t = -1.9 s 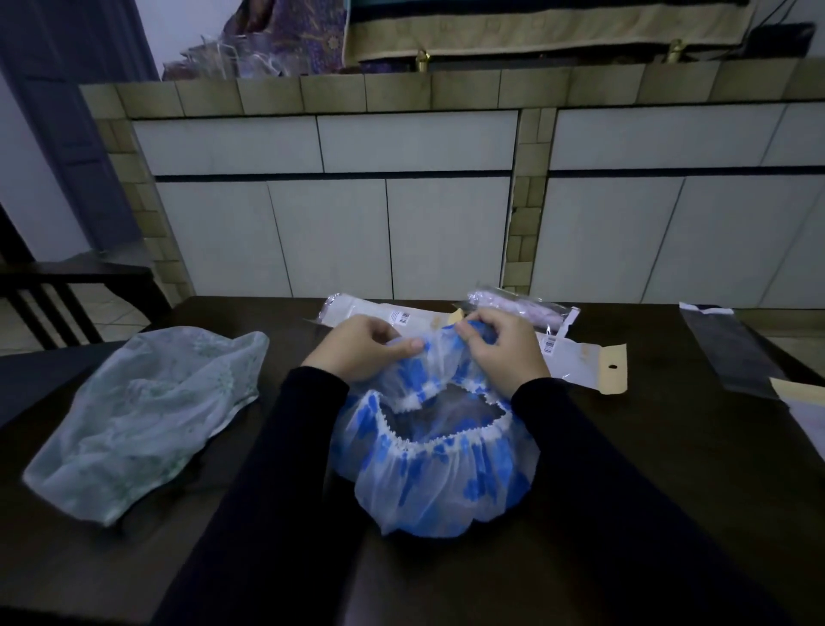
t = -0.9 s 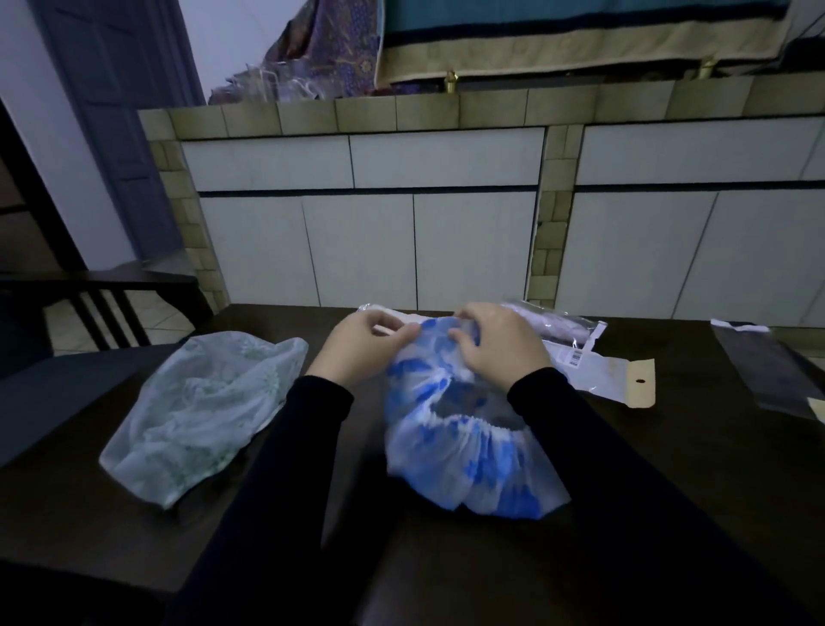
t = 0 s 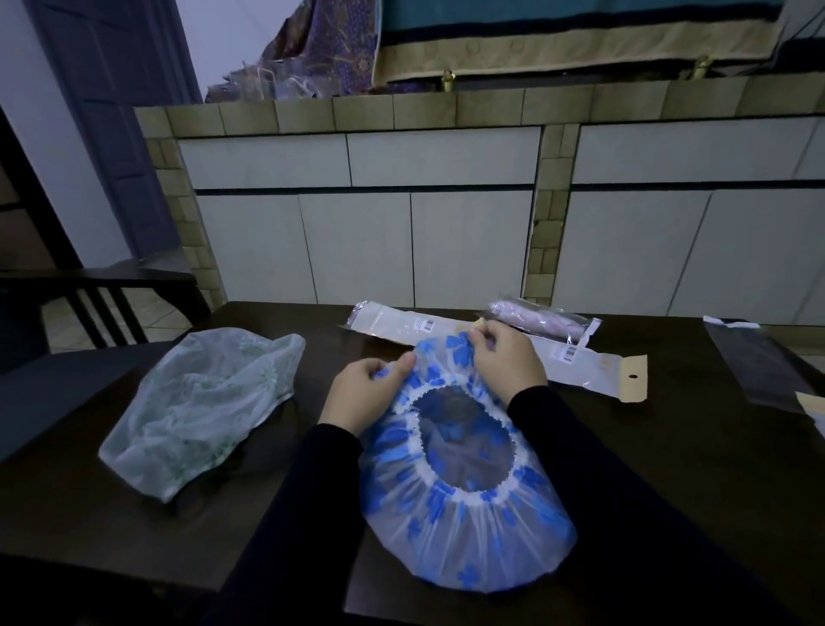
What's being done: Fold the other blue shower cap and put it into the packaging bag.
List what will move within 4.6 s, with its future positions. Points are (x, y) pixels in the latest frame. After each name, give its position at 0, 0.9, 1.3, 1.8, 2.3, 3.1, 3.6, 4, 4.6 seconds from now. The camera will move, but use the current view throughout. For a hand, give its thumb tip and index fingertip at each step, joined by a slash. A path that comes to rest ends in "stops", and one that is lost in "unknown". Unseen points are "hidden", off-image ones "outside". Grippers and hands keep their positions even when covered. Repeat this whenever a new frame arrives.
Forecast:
blue floral shower cap: (464, 465) (472, 462) (458, 450) (458, 458) (442, 462) (435, 445) (427, 445) (424, 446) (435, 407)
left hand: (412, 354)/(395, 385) (416, 369)/(408, 387) (384, 359)/(384, 374) (392, 354)/(389, 334) (447, 427)/(364, 437) (404, 407)/(376, 383) (432, 452)/(394, 392) (430, 469)/(386, 401) (429, 437)/(425, 421)
right hand: (473, 329)/(471, 342) (461, 330)/(461, 338) (479, 332)/(479, 342) (461, 353)/(467, 356) (435, 411)/(437, 369) (433, 429)/(447, 385) (426, 456)/(432, 405) (452, 493)/(433, 437) (491, 425)/(485, 440)

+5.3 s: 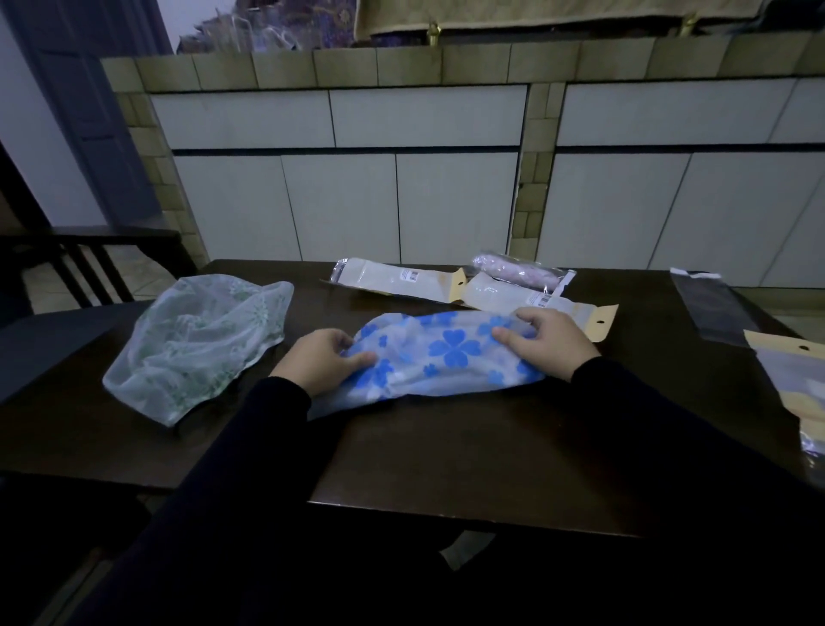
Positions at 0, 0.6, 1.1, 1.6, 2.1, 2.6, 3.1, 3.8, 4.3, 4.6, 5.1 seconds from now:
blue floral shower cap: (432, 355) (423, 356) (415, 357) (425, 344) (421, 353) (383, 386) (418, 387) (413, 380) (402, 369) (398, 352) (395, 348)
left hand: (376, 354)/(354, 349) (367, 328)/(358, 333) (363, 327)/(348, 332) (402, 350)/(407, 319) (414, 369)/(398, 328) (384, 333)/(376, 331) (396, 349)/(387, 344) (414, 358)/(381, 322) (400, 342)/(387, 329) (420, 401)/(411, 376) (421, 405)/(414, 400)
right hand: (492, 326)/(505, 333) (460, 319)/(456, 324) (461, 312)/(464, 313) (442, 320)/(426, 320) (438, 349)/(427, 324) (399, 335)/(396, 336) (418, 354)/(386, 335) (384, 411)/(418, 347) (396, 381)/(414, 371) (434, 372)/(419, 373) (436, 399)/(427, 381)

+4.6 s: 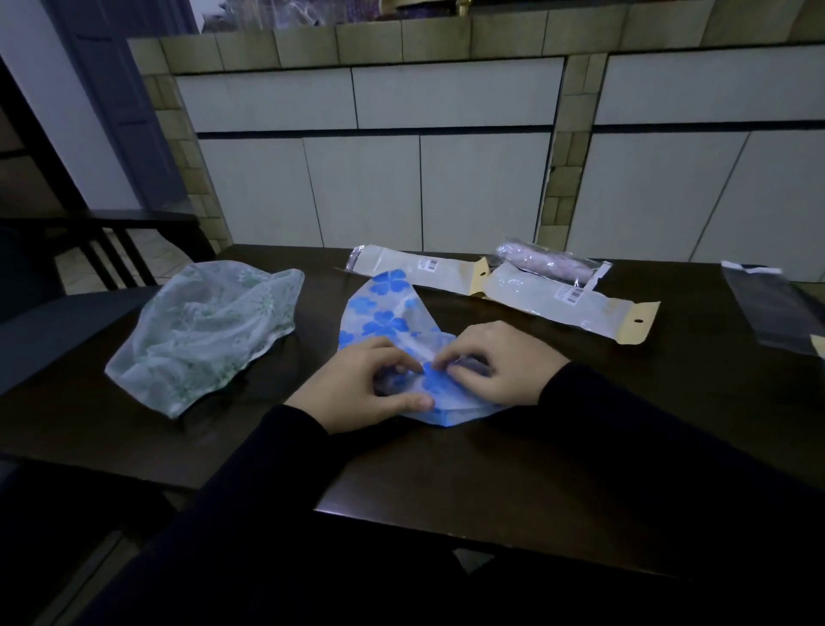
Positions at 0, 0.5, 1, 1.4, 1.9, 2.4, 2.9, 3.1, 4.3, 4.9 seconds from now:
left hand: (434, 403)/(425, 374) (435, 406)/(428, 401) (438, 410)/(424, 392) (433, 410)/(414, 402) (424, 402)/(412, 404) (425, 403)/(424, 403) (416, 385)/(412, 391) (413, 372)/(402, 388) (412, 396)/(408, 383) (401, 370)/(387, 376)
right hand: (451, 370)/(434, 371) (451, 401)/(443, 380) (457, 402)/(441, 395) (446, 389)/(445, 401) (442, 382)/(462, 391) (441, 391)/(450, 390) (437, 384)/(466, 400) (439, 373)/(451, 384) (431, 381)/(440, 372) (441, 358)/(447, 355)

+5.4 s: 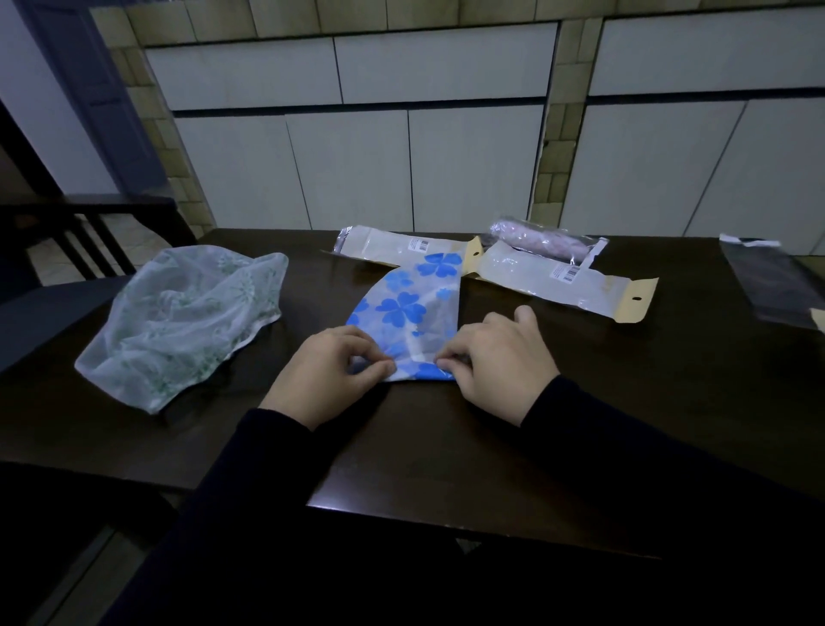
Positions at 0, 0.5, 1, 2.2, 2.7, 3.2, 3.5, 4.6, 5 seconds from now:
blue floral shower cap: (412, 323) (407, 317) (406, 316) (407, 309) (408, 307) (408, 305) (402, 301) (404, 297) (408, 295)
left hand: (394, 365)/(389, 369) (391, 366)/(383, 370) (387, 339)/(377, 345) (377, 334)/(375, 339) (379, 328)/(377, 320) (391, 341)/(384, 327) (385, 329)/(379, 333) (392, 322)/(383, 317) (385, 307)/(380, 312)
right hand: (434, 346)/(431, 348) (431, 343)/(447, 363) (438, 323)/(454, 345) (432, 320)/(444, 332) (433, 316)/(420, 316) (417, 335)/(421, 316) (418, 319)/(416, 311) (412, 313)/(419, 299) (431, 295)/(432, 303)

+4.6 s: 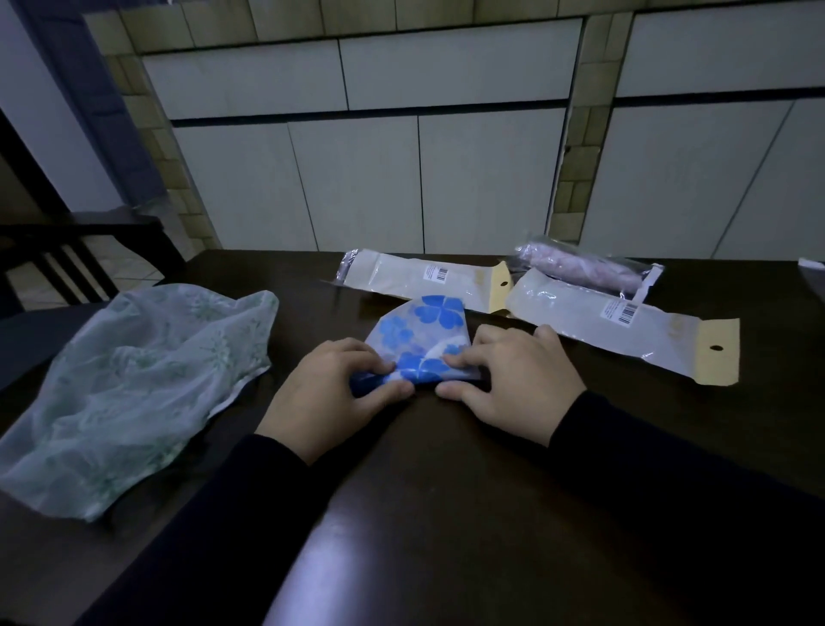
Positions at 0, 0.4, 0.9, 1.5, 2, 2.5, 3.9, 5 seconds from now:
blue floral shower cap: (420, 346) (425, 343) (427, 345) (427, 344) (432, 351) (435, 349) (443, 358) (639, 376)
left hand: (406, 379)/(394, 369) (397, 360)/(391, 364) (395, 347)/(390, 344) (411, 358)/(402, 345) (400, 336)/(397, 324) (419, 338)/(414, 331) (426, 350)/(420, 349) (658, 402)/(645, 373)
right hand: (431, 369)/(439, 346) (454, 345)/(455, 349) (461, 335)/(456, 321) (444, 347)/(446, 338) (456, 329)/(464, 329) (443, 347)/(450, 334) (455, 345)/(451, 331) (804, 314)/(796, 308)

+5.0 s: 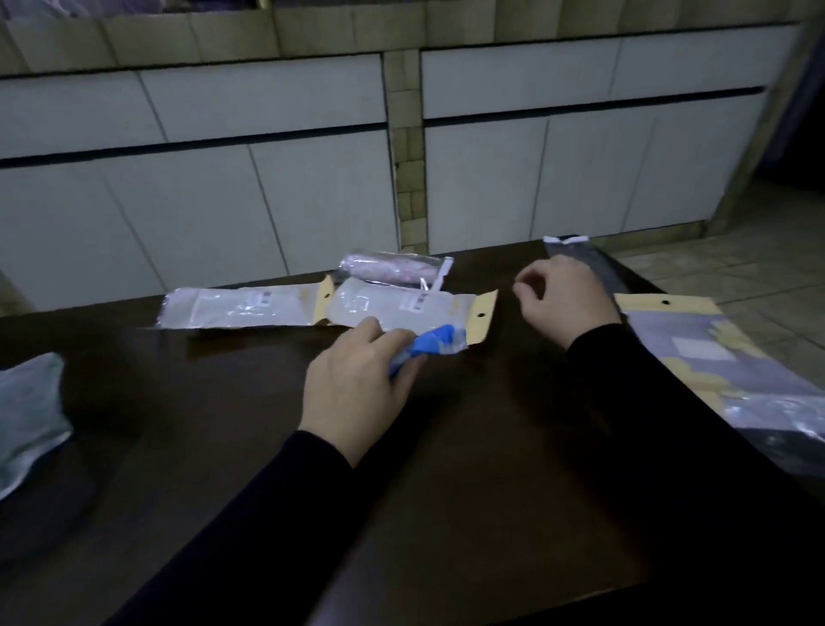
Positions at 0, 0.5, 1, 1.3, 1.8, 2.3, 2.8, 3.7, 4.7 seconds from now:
blue floral shower cap: (407, 351) (462, 338) (447, 333) (429, 332) (354, 323) (297, 356) (278, 370) (281, 405) (288, 411)
clear plastic packaging bag: (588, 263) (538, 271) (516, 265) (515, 276) (446, 319) (393, 329) (378, 399) (415, 385) (426, 376)
left hand: (422, 367)/(412, 348) (478, 343)/(464, 321) (464, 332)/(449, 305) (443, 332)/(429, 307) (366, 330)/(355, 309) (298, 353)/(300, 326) (278, 347)/(282, 320) (293, 381)/(310, 364) (295, 391)/(318, 386)
right hand: (515, 280)/(515, 276) (569, 298)/(575, 283) (549, 283)/(550, 269) (543, 269)/(540, 246) (440, 271)/(452, 294) (359, 306)/(354, 286) (320, 404)/(336, 399) (354, 377)/(353, 368) (340, 376)/(330, 365)

